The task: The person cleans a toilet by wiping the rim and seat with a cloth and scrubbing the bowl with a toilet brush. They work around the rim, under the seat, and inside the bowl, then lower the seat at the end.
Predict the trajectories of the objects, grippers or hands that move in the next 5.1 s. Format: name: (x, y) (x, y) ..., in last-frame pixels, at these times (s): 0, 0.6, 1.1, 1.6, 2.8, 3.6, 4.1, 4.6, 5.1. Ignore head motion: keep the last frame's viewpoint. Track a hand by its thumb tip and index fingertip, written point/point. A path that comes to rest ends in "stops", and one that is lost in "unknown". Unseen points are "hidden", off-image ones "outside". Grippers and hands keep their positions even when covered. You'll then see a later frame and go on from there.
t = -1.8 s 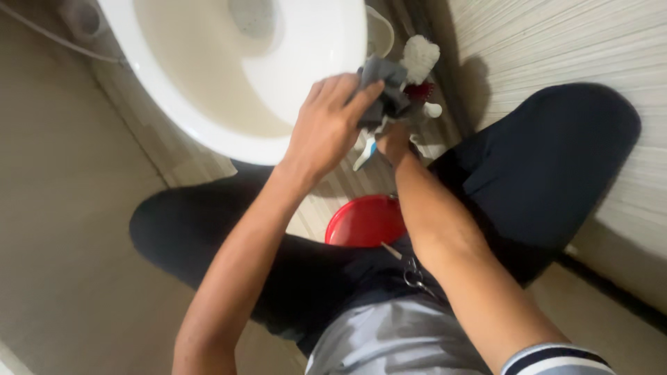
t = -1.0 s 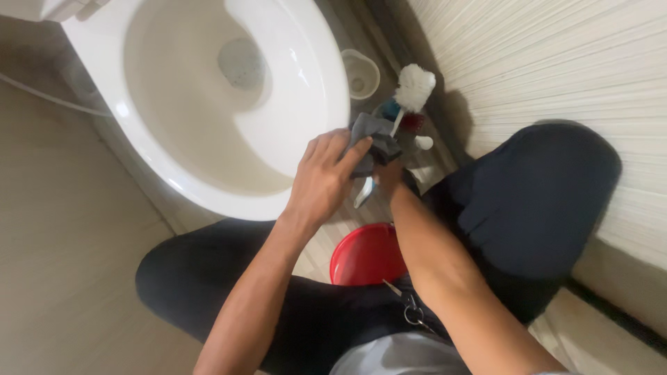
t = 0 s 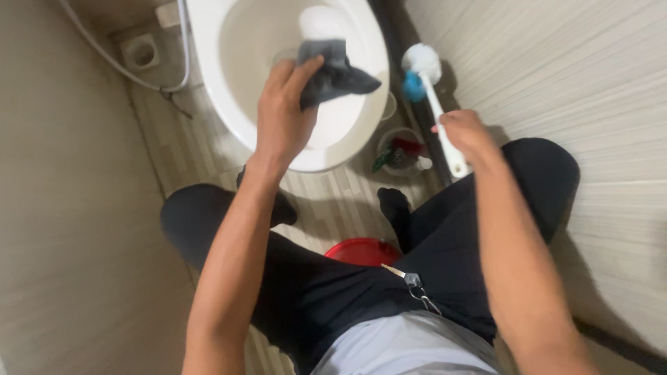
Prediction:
gray cleaning cloth: (333, 75) (269, 56) (244, 58) (222, 51) (211, 85) (223, 91) (213, 45) (209, 35) (219, 69)
white and blue toilet brush: (436, 108) (450, 74) (354, 126) (298, 103) (309, 111) (319, 115) (299, 62) (303, 84) (335, 128)
left hand: (303, 105)/(316, 62) (254, 69)/(235, 40) (235, 67)/(212, 41) (214, 65)/(191, 39) (224, 106)/(207, 90) (240, 108)/(213, 83) (229, 68)/(210, 34) (226, 60)/(205, 26) (238, 87)/(218, 61)
right hand: (442, 118)/(435, 127) (467, 100)/(464, 86) (369, 137)/(363, 123) (310, 117)/(306, 103) (322, 124)/(318, 110) (336, 126)/(329, 112) (310, 79)/(304, 62) (312, 95)/(306, 81) (346, 136)/(334, 122)

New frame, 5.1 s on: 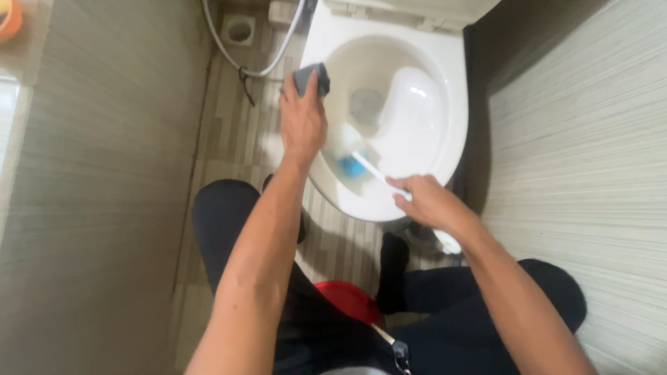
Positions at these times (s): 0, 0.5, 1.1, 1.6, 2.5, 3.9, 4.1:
gray cleaning cloth: (312, 80) (311, 93) (306, 94) (305, 95) (309, 94) (319, 96) (318, 95)
white and blue toilet brush: (388, 182) (426, 170) (413, 103) (377, 109) (388, 177) (374, 130) (386, 114)
left hand: (318, 102)/(315, 74) (328, 106)/(319, 87) stops
right hand: (395, 194)/(388, 176) (436, 185)/(433, 170) (417, 120)/(417, 105) (383, 121)/(382, 104) (399, 189)/(389, 172) (380, 142)/(376, 125) (389, 126)/(387, 109)

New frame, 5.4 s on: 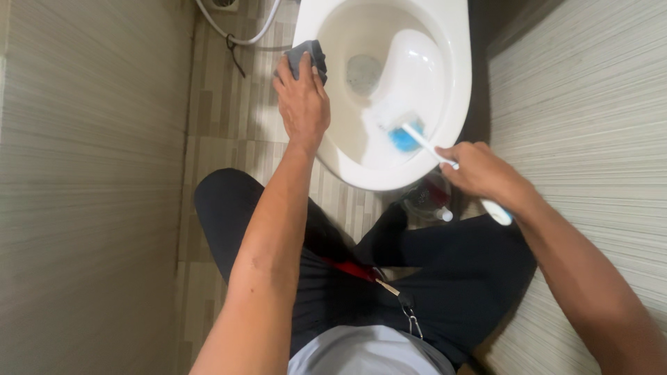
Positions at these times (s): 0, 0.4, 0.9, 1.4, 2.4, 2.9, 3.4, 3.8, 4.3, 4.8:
white and blue toilet brush: (436, 153) (390, 151) (395, 118) (380, 106) (406, 107) (387, 83) (382, 107) (402, 126) (400, 84) (380, 95)
right hand: (444, 167)/(440, 152) (397, 162)/(391, 145) (401, 129)/(399, 116) (386, 113)/(386, 103) (414, 117)/(409, 105) (391, 97)/(391, 83) (387, 119)/(386, 106) (410, 139)/(406, 127) (407, 100)/(403, 88) (383, 107)/(384, 96)

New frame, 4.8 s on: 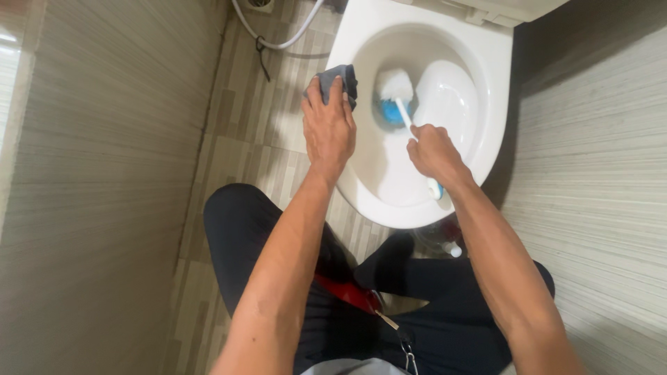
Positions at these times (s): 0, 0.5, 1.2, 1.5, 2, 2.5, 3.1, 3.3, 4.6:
white and blue toilet brush: (411, 127) (429, 166) (447, 193) (467, 181) (452, 115) (410, 135) (437, 164) (442, 150) (396, 117)
right hand: (413, 141)/(415, 128) (437, 178)/(435, 162) (456, 210)/(454, 189) (473, 197)/(472, 175) (454, 134)/(457, 116) (413, 151)/(415, 138) (445, 180)/(443, 162) (449, 168)/(447, 151) (396, 118)/(390, 121)

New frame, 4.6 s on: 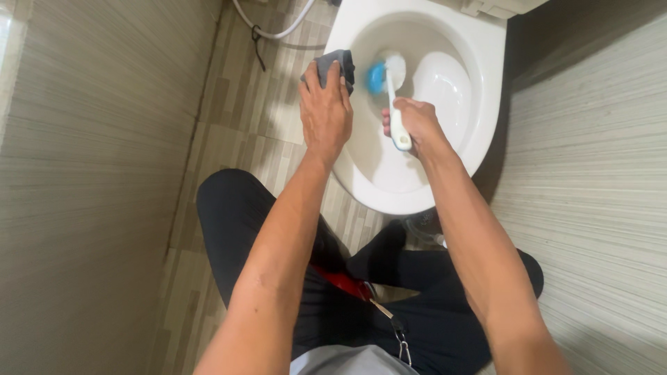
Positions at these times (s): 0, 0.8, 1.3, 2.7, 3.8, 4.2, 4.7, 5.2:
white and blue toilet brush: (394, 102) (403, 145) (438, 121) (391, 106) (441, 118) (434, 131) (414, 148) (438, 162)
right hand: (394, 103)/(387, 106) (405, 156)/(408, 144) (447, 133)/(440, 127) (391, 108)/(388, 109) (453, 133)/(444, 118) (445, 146)/(439, 131) (421, 162)/(420, 147) (447, 178)/(443, 159)

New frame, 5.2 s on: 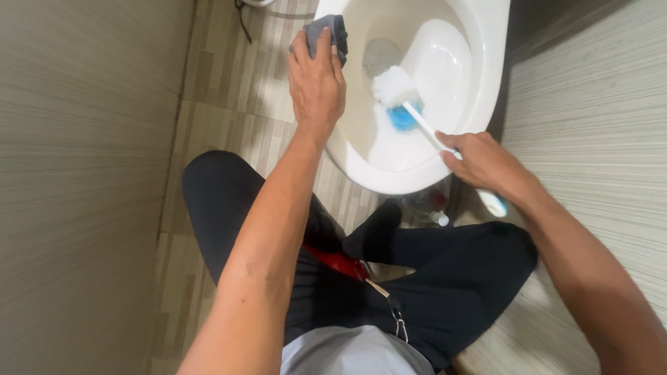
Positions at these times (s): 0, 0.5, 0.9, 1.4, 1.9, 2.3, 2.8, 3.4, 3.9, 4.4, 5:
gray cleaning cloth: (326, 35) (327, 37) (327, 36) (325, 35) (327, 38) (327, 37) (326, 40) (325, 40) (325, 45) (326, 40) (337, 45)
white and blue toilet brush: (435, 139) (480, 139) (474, 134) (476, 133) (501, 105) (453, 118) (472, 126) (460, 120) (411, 72) (453, 60) (518, 130)
right hand: (444, 154)/(440, 135) (498, 148)/(492, 138) (491, 136)/(484, 130) (491, 130)/(491, 134) (530, 93)/(512, 94) (469, 116)/(458, 113) (490, 117)/(485, 123) (481, 116)/(473, 114) (424, 87)/(426, 78) (469, 76)/(467, 71) (524, 145)/(521, 141)

